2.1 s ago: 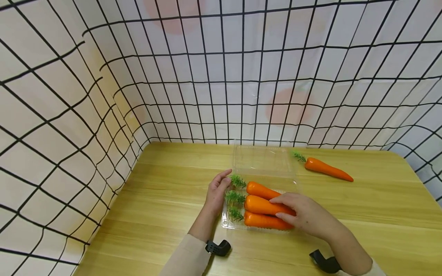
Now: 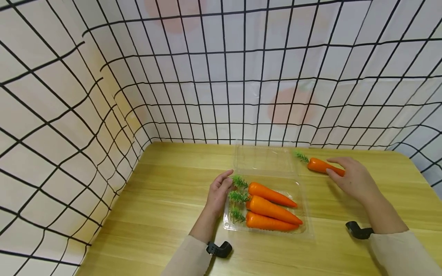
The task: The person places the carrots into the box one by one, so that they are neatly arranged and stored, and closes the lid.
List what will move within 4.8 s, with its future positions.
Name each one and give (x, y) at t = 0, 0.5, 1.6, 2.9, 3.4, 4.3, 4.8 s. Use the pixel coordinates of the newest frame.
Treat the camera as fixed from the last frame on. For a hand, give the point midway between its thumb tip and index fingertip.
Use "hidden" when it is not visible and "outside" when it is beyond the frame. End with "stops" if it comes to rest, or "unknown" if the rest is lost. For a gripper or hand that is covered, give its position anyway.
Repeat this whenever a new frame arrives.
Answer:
orange toy carrot: (327, 168) (326, 167) (327, 168) (311, 170) (294, 179) (272, 193) (271, 195)
right hand: (327, 166) (326, 167) (329, 168) (314, 171) (299, 182) (275, 194) (280, 191)

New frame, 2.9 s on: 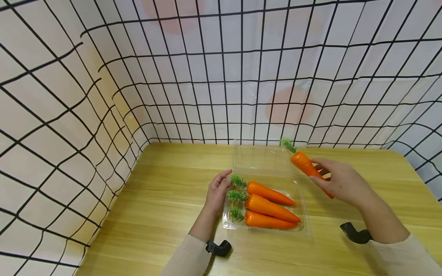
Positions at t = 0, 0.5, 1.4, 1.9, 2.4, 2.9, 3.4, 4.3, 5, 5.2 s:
orange toy carrot: (308, 169) (291, 177) (270, 192) stops
right hand: (311, 170) (296, 180) (274, 192) (278, 190) (285, 184) (294, 177) (299, 175) stops

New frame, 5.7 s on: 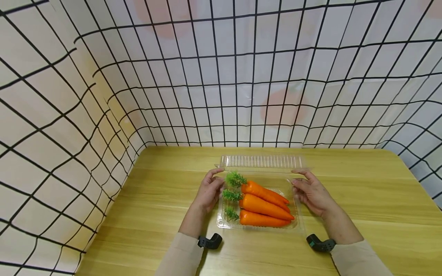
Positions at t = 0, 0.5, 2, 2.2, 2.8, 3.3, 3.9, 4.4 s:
orange toy carrot: (262, 206) (262, 206) (262, 206) (261, 203) (261, 192) stops
orange toy carrot: (262, 192) (262, 192) (262, 192) (262, 190) (261, 180) stops
clear plastic box with hinged lid: (260, 198) (260, 198) (259, 201) (259, 197) (259, 187) (259, 186) (259, 187) hidden
left hand: (227, 174) (226, 173) (221, 209) (221, 206) (223, 195) stops
right hand: (295, 176) (297, 175) (304, 212) (302, 209) (298, 202) stops

